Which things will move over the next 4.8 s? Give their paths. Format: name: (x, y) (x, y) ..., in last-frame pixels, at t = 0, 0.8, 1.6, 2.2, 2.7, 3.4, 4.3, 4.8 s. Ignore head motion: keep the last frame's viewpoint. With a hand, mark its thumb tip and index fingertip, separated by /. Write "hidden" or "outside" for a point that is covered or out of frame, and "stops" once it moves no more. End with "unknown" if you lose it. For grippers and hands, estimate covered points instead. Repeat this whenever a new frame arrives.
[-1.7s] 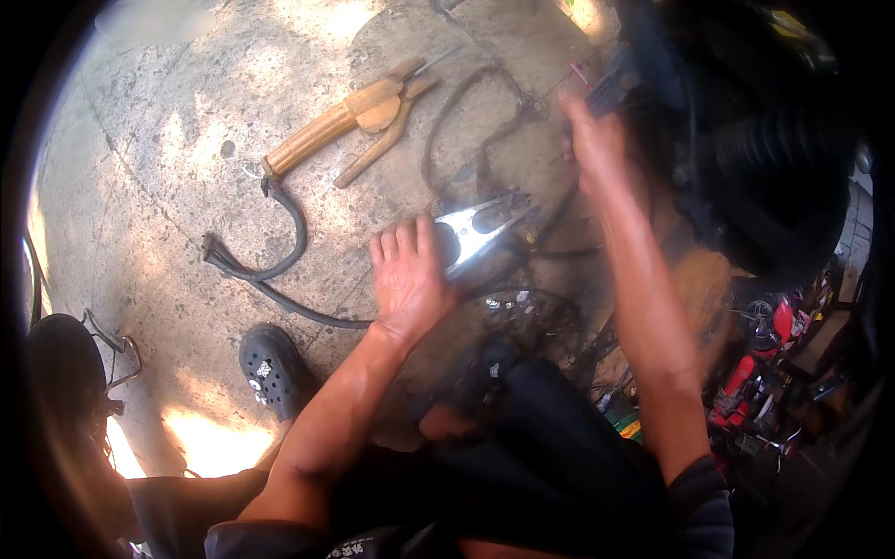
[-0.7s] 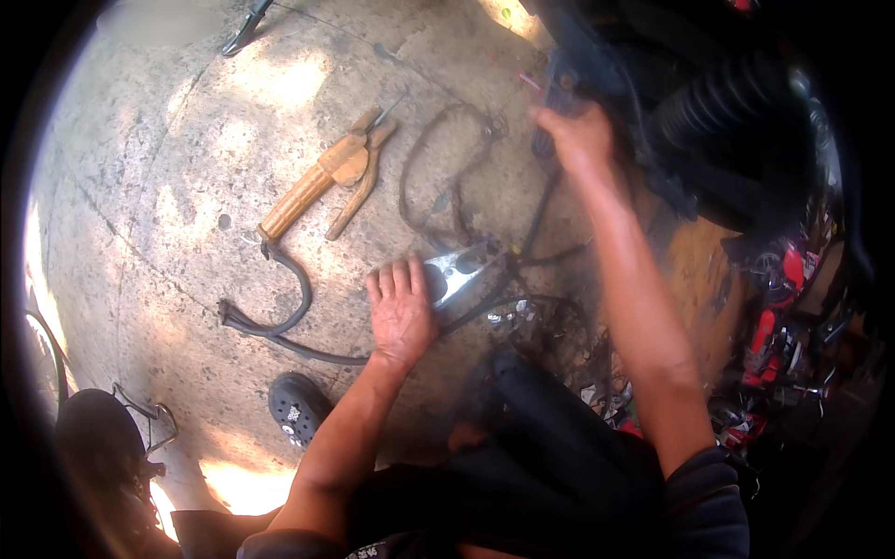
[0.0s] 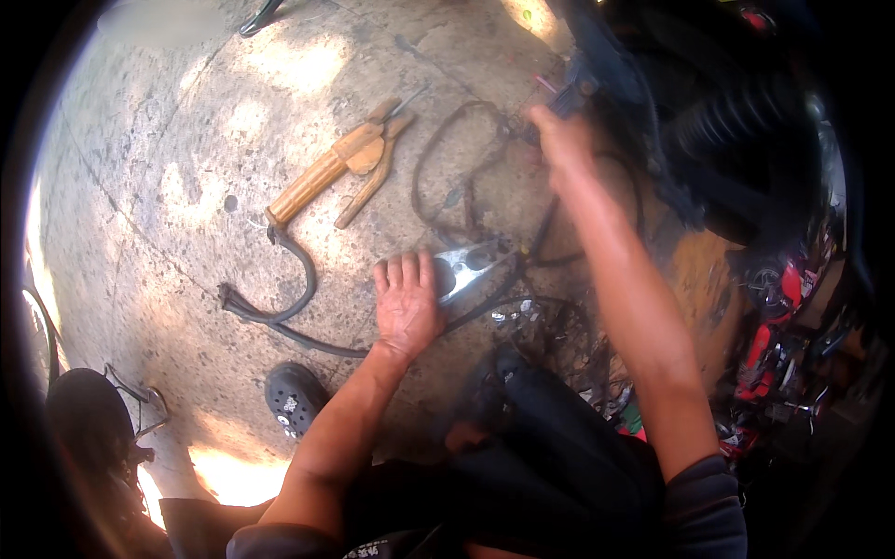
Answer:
black ribbed rubber foot peg: (557, 105) (560, 120) (536, 111) (538, 109) (547, 107) (553, 101) (538, 113) (540, 111)
left hand: (442, 296)/(424, 243) (450, 295)/(429, 242) (522, 130)/(517, 119) (522, 132)/(510, 122) (537, 125)/(524, 109) (547, 125)/(528, 116) (448, 287)/(456, 241) (471, 276)/(458, 225)
right hand: (529, 103)/(544, 102) (575, 122)/(562, 115) (553, 129)/(544, 124) (550, 105)/(553, 103) (550, 110)/(554, 111) (532, 101)/(560, 99) (531, 116)/(539, 115) (548, 141)/(537, 143)

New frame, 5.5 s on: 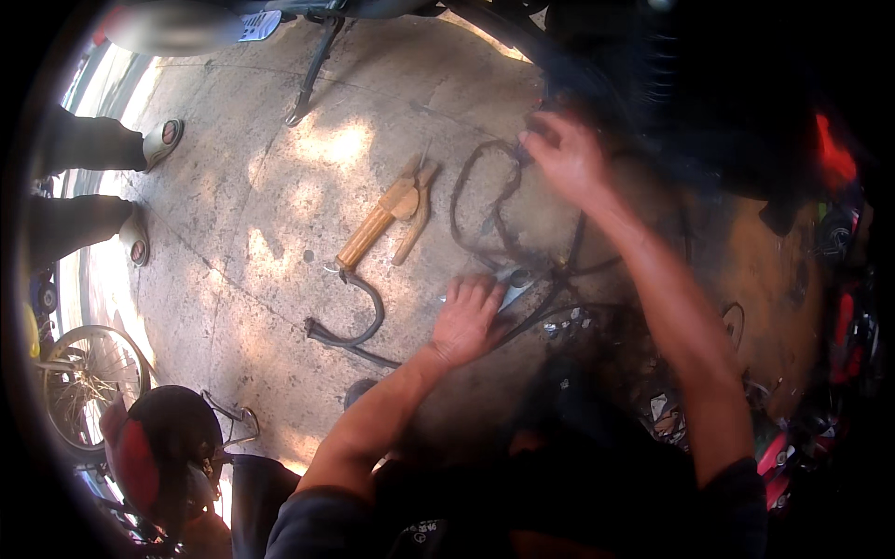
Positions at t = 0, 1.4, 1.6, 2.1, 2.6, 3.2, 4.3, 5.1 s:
black ribbed rubber foot peg: (536, 133) (548, 129) (549, 131) (548, 124) (551, 117) (553, 117) (553, 135) (553, 135)
left hand: (509, 318)/(505, 279) (533, 145)/(533, 148) (535, 149)/(533, 145) (548, 141)/(521, 135) (541, 143)/(532, 147) (538, 140)/(538, 142) (508, 232)/(493, 215) (495, 314)/(487, 261)
right hand: (536, 139)/(549, 113) (568, 145)/(560, 141) (566, 145)/(556, 139) (557, 136)/(550, 138) (537, 125)/(539, 136) (524, 122)/(560, 115) (570, 241)/(572, 245) (566, 155)/(565, 153)

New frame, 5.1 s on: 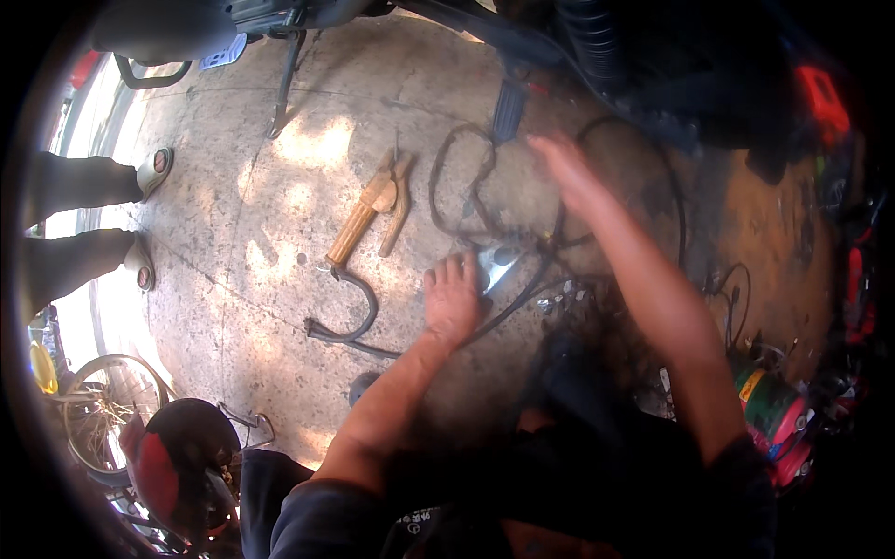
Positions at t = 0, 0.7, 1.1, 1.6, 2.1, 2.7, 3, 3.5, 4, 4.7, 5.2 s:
black ribbed rubber foot peg: (508, 112) (508, 112) (508, 112) (508, 112) (517, 99) (530, 130) (520, 117) (529, 108) (526, 117) (524, 104) (508, 111)
left hand: (485, 298)/(469, 245) (421, 235)/(399, 215) (491, 305)/(481, 258) (485, 272)/(473, 236) (500, 231)/(489, 220) (529, 180)/(529, 164) (551, 157)/(550, 136) (561, 165)/(538, 131) (554, 156)/(534, 128) (520, 126)/(507, 127) (498, 156)/(500, 139)
right hand: (530, 130)/(532, 129) (562, 150)/(560, 148) (561, 154)/(558, 152) (548, 142)/(548, 143) (504, 111)/(544, 86) (532, 113)/(548, 100) (532, 111)/(549, 99) (519, 95)/(563, 88) (516, 94)/(559, 89) (538, 118)/(546, 111) (526, 122)/(518, 123)

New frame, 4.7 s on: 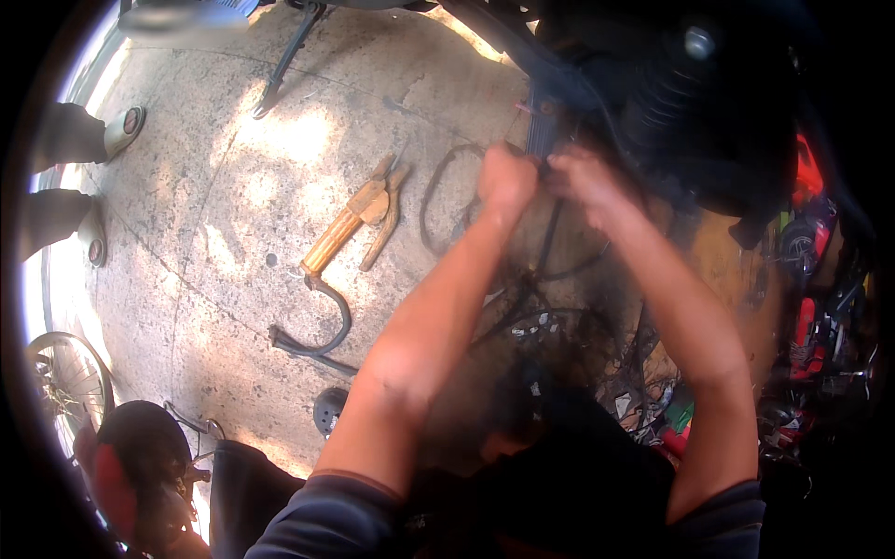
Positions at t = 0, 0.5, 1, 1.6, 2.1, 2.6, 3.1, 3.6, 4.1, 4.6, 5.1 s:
silver welding ground clamp: (492, 291) (492, 291) (492, 291) (492, 291) (492, 291) (492, 291) (492, 291) (492, 291) (492, 291) (492, 291) (471, 295)
black ribbed rubber foot peg: (540, 136) (523, 139) (523, 139) (523, 139) (523, 139) (523, 139) (560, 159) (537, 144) (516, 131) (513, 134) (515, 122)
left hand: (529, 155)/(515, 153) (505, 182)/(507, 165) (510, 186)/(502, 160) (515, 179)/(501, 151) (479, 238)/(473, 214) (486, 303)/(482, 268) (540, 287)/(551, 261) (506, 179)/(491, 147) (511, 155)/(514, 150) (463, 335)/(461, 281) (461, 323)/(439, 282)
right hand: (552, 153)/(555, 145) (540, 154)/(529, 152) (540, 157)/(529, 153) (543, 159)/(532, 151) (542, 159)/(530, 153) (528, 163)/(520, 156) (530, 142)/(516, 146) (531, 125)/(508, 128) (547, 139)/(511, 148) (515, 154)/(500, 154) (498, 137)/(488, 136)

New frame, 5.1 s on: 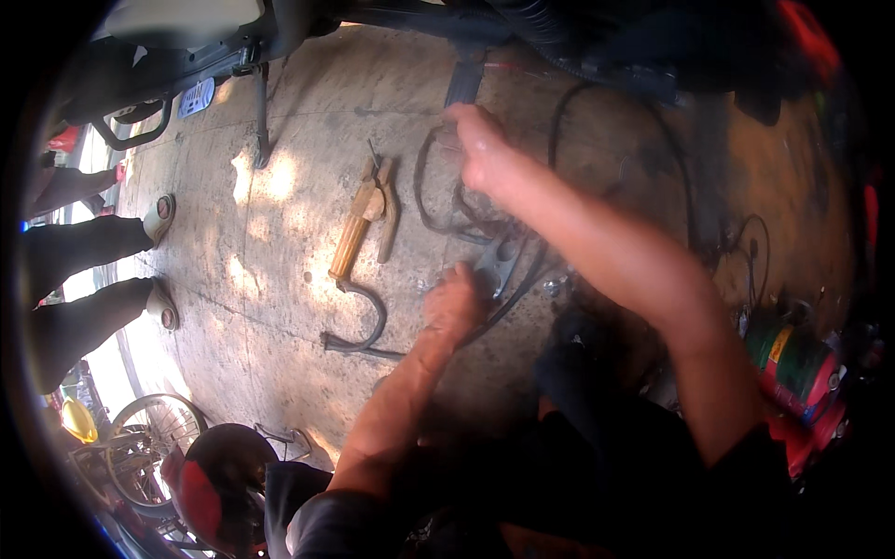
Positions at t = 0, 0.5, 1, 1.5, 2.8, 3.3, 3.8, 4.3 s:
silver welding ground clamp: (495, 263) (513, 181) (527, 113) (543, 132) (564, 144) (576, 137) (554, 108) (550, 103)
left hand: (491, 293)/(462, 259) (555, 224)/(546, 201) (552, 177)/(533, 166) (467, 171)/(450, 160) (450, 113)/(459, 112) (449, 116)/(457, 115) (451, 117)/(461, 114) (454, 106)/(459, 110)
right hand: (449, 106)/(448, 109) (442, 105)/(444, 108) (443, 106)/(440, 109) (459, 111)/(452, 114) (574, 175)/(585, 142) (595, 174)/(609, 137) (578, 142)/(571, 128) (577, 132)/(572, 126)

